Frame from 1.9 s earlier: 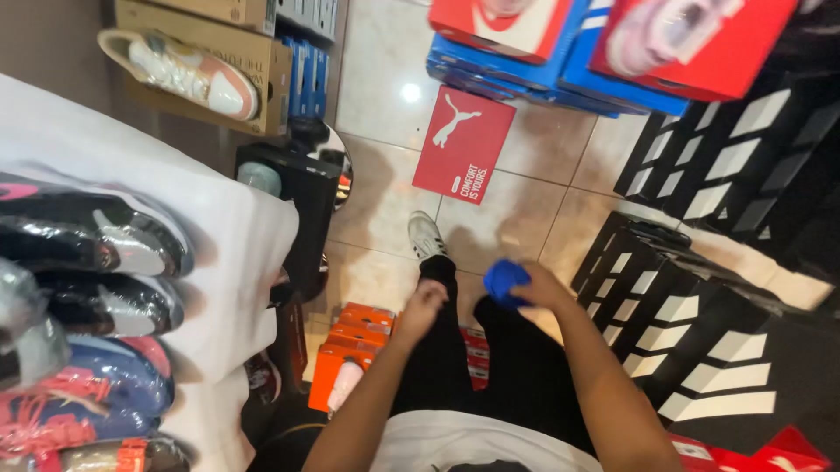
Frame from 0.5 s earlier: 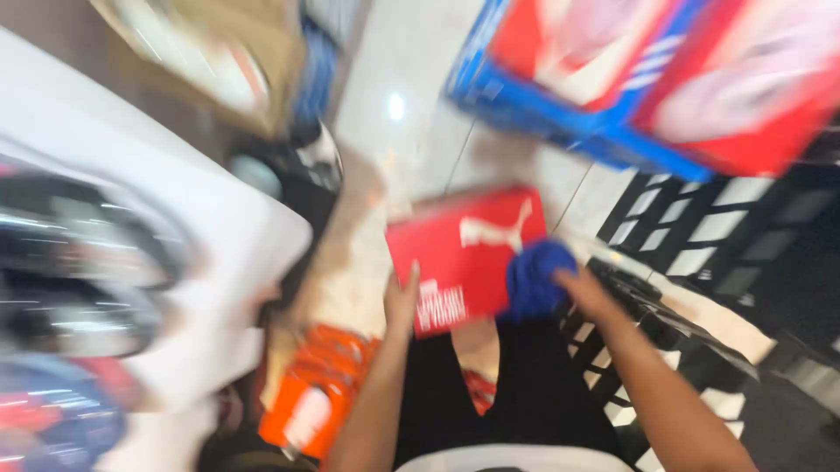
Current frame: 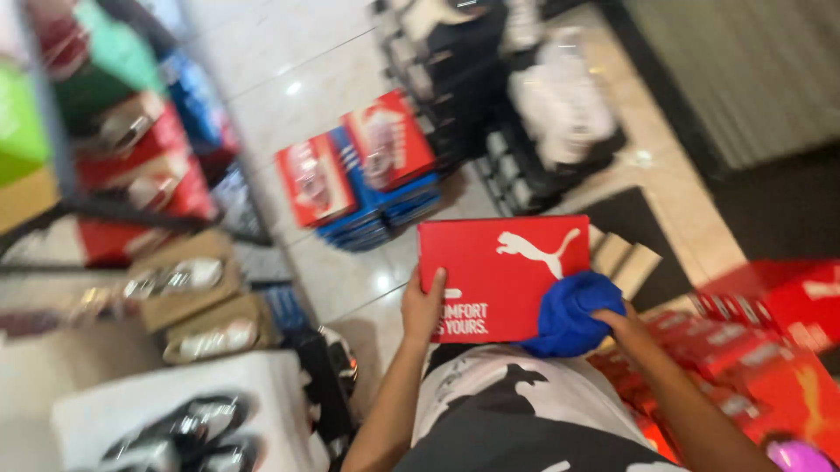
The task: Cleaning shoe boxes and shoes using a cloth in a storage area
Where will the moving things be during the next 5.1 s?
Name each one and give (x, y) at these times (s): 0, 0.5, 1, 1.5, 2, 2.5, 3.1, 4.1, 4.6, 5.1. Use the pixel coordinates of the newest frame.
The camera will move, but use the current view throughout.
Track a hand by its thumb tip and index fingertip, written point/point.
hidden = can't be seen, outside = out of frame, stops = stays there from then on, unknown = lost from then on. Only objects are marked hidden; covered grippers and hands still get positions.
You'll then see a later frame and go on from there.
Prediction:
red Puma shoe box: (504, 278) (694, 239) (640, 246) (658, 235) (645, 237) (658, 237) (658, 238) (658, 245) (661, 247) (654, 247)
blue cloth: (575, 315) (697, 320) (656, 302) (687, 257) (706, 252) (686, 261) (688, 262) (629, 238) (677, 235) (651, 233)
left hand: (446, 268)/(424, 261) (656, 203)/(622, 193) (596, 220)/(574, 212) (628, 188)/(619, 172) (623, 194)/(615, 180) (627, 193)/(615, 181) (628, 188)/(615, 178) (628, 184)/(621, 179) (651, 202)/(640, 198) (647, 187)/(633, 198)
right hand: (592, 311)/(602, 292) (719, 316)/(730, 308) (663, 295)/(677, 308) (649, 249)/(695, 237) (683, 237)/(704, 229) (685, 230)/(680, 235) (688, 232)/(681, 238) (603, 237)/(615, 219) (650, 227)/(677, 216) (632, 229)/(649, 220)

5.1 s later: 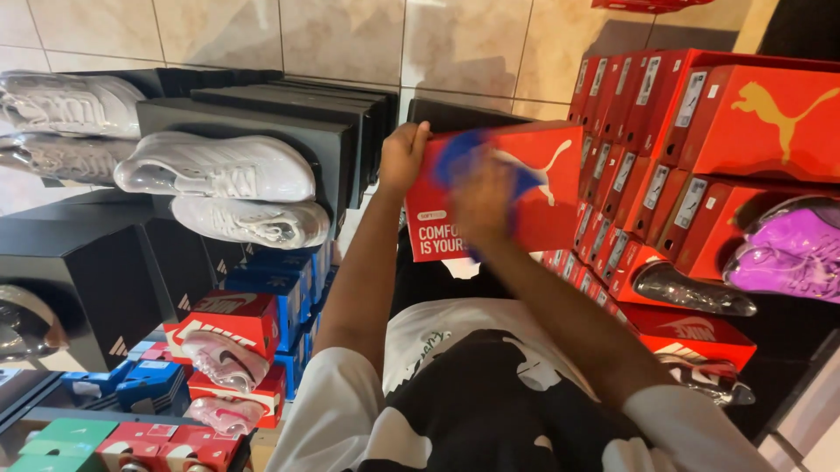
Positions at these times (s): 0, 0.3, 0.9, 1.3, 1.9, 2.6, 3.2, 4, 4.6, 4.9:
red Puma shoe box: (493, 191) (495, 192) (494, 193) (496, 194) (494, 198) (495, 196) (494, 190) (490, 153) stops
blue cloth: (479, 170) (506, 205) (544, 198) (575, 173) (564, 146) (563, 184) (557, 247) (574, 95) (543, 154) (543, 159)
left hand: (426, 121)/(429, 136) (431, 130)/(426, 146) (439, 139)/(428, 144) (451, 148)/(436, 141) (451, 148)/(437, 140) (483, 152)/(472, 131) (487, 144)/(469, 126) (429, 158)/(414, 168) (428, 161)/(412, 157) (426, 159)/(411, 151)
right hand: (459, 187)/(463, 161) (483, 225)/(477, 201) (520, 217)/(529, 195) (589, 136)/(595, 128) (569, 118)/(586, 107) (548, 183)/(577, 156) (578, 217)/(559, 207) (582, 61)/(573, 61) (548, 110)/(557, 107) (551, 112)/(563, 106)

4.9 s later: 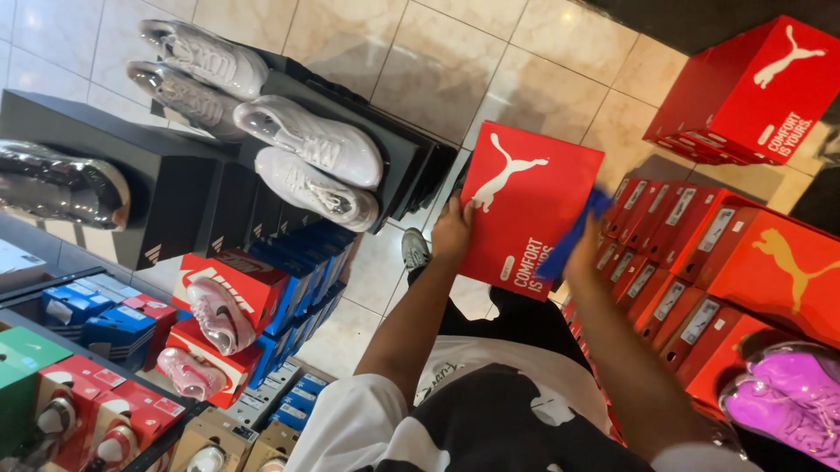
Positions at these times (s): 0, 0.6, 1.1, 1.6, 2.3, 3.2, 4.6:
red Puma shoe box: (528, 210) (526, 209) (525, 213) (515, 221) (452, 214) (454, 219) (470, 215)
blue cloth: (572, 236) (590, 192) (568, 245) (504, 263) (430, 210) (427, 213) (424, 205)
left hand: (473, 201)/(461, 192) (473, 204)/(461, 195) (473, 205)/(461, 194) (425, 208)/(426, 174) (382, 204)/(369, 159) (388, 211)/(375, 167) (392, 207)/(379, 165)
right hand: (591, 196)/(600, 199) (603, 158)/(612, 166) (587, 211)/(598, 206) (522, 232)/(530, 207) (405, 242)/(425, 210) (402, 237)/(420, 207) (396, 237)/(420, 199)

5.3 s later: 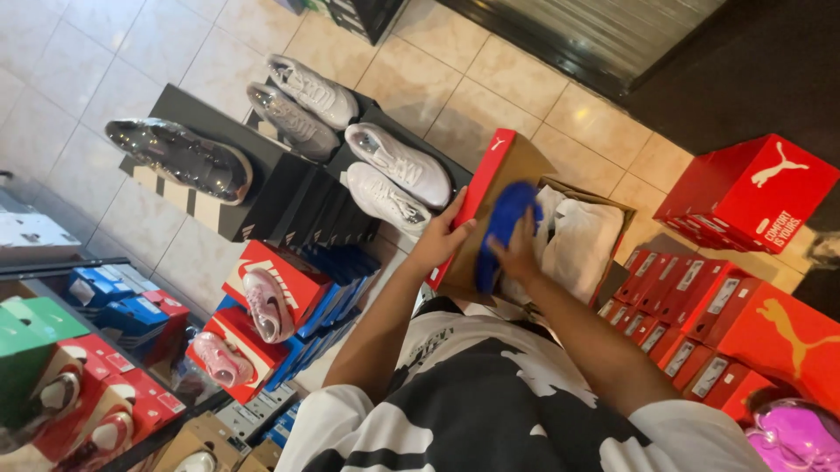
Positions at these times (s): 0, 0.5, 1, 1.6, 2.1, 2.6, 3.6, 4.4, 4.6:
red Puma shoe box: (532, 229) (537, 243) (552, 250) (569, 257) stops
blue cloth: (505, 229) (508, 220) (534, 270) (619, 250) (597, 237) (575, 189) (600, 197) (527, 196) (500, 259)
left hand: (472, 224)/(466, 190) (483, 238)/(473, 200) (517, 246)/(497, 208) (540, 315)/(538, 278) (532, 305)/(534, 275) (532, 311)/(534, 277) (532, 309)/(534, 275) (533, 197)/(524, 197) (507, 266)/(501, 267)
right hand: (488, 238)/(517, 211) (499, 227)/(520, 200) (532, 276)/(549, 237) (609, 266)/(636, 245) (578, 276)/(578, 243) (551, 222)/(558, 191) (575, 236)/(582, 205) (560, 310)/(584, 270) (559, 313)/(586, 265)

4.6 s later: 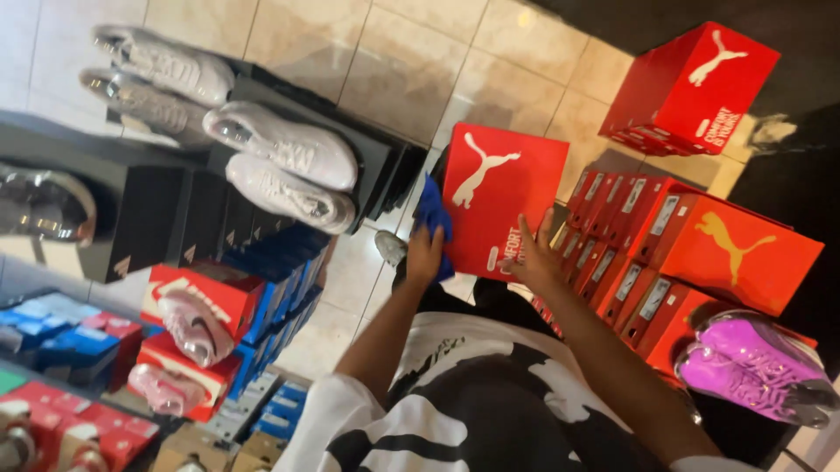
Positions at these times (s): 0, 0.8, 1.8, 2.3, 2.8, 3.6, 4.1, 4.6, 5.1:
red Puma shoe box: (501, 203) (504, 185) (497, 191) (499, 188) (497, 195) (498, 190) (509, 202) (468, 189) (447, 180)
blue cloth: (432, 220) (506, 212) (545, 131) (480, 215) (468, 144) (447, 256) (486, 267) (392, 225) (415, 196)
left hand: (439, 227)/(435, 227) (440, 221)/(429, 210) (442, 211)/(434, 213) (435, 220)/(408, 202) (479, 170)/(456, 134) (433, 250)/(422, 246) (497, 276)/(463, 251) (383, 265)/(352, 243) (351, 197)/(353, 197)
right hand: (497, 270)/(518, 214) (490, 273)/(481, 239) (538, 135)/(555, 126) (494, 263)/(481, 237) (485, 260)/(508, 212) (533, 221)/(564, 204) (522, 284)/(521, 212) (418, 190)/(407, 192) (417, 177)/(429, 166)

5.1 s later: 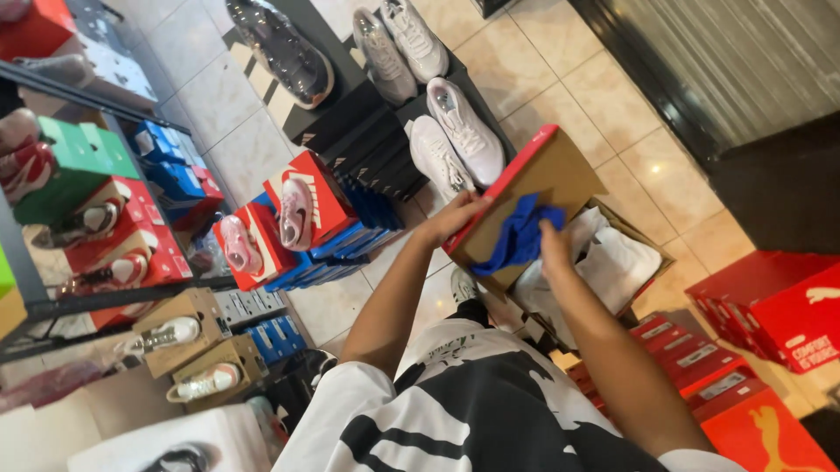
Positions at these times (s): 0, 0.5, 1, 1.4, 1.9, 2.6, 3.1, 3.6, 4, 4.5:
red Puma shoe box: (558, 236) (565, 234) (595, 270) (577, 274) (588, 275) (822, 306) (816, 304) (804, 323) (802, 328) (794, 332)
blue cloth: (521, 233) (533, 218) (601, 325) (644, 368) (631, 344) (823, 435) (783, 381) (796, 374) (801, 377) (783, 388)
left hand: (489, 198)/(484, 201) (507, 209)/(503, 182) (576, 269)/(581, 249) (545, 277)/(527, 246) (580, 291)/(558, 262) outside/(817, 276) outside/(819, 279) (817, 312)/(790, 287) (816, 314)/(791, 289) (816, 311)/(766, 296)
right hand: (535, 220)/(546, 219) (539, 223)/(563, 203) (600, 337)/(603, 314) (645, 330)/(645, 312) (632, 308)/(626, 304) outside (825, 366)/(804, 374) (823, 370)/(813, 367) (826, 372)/(821, 371) (813, 387)/(793, 380)

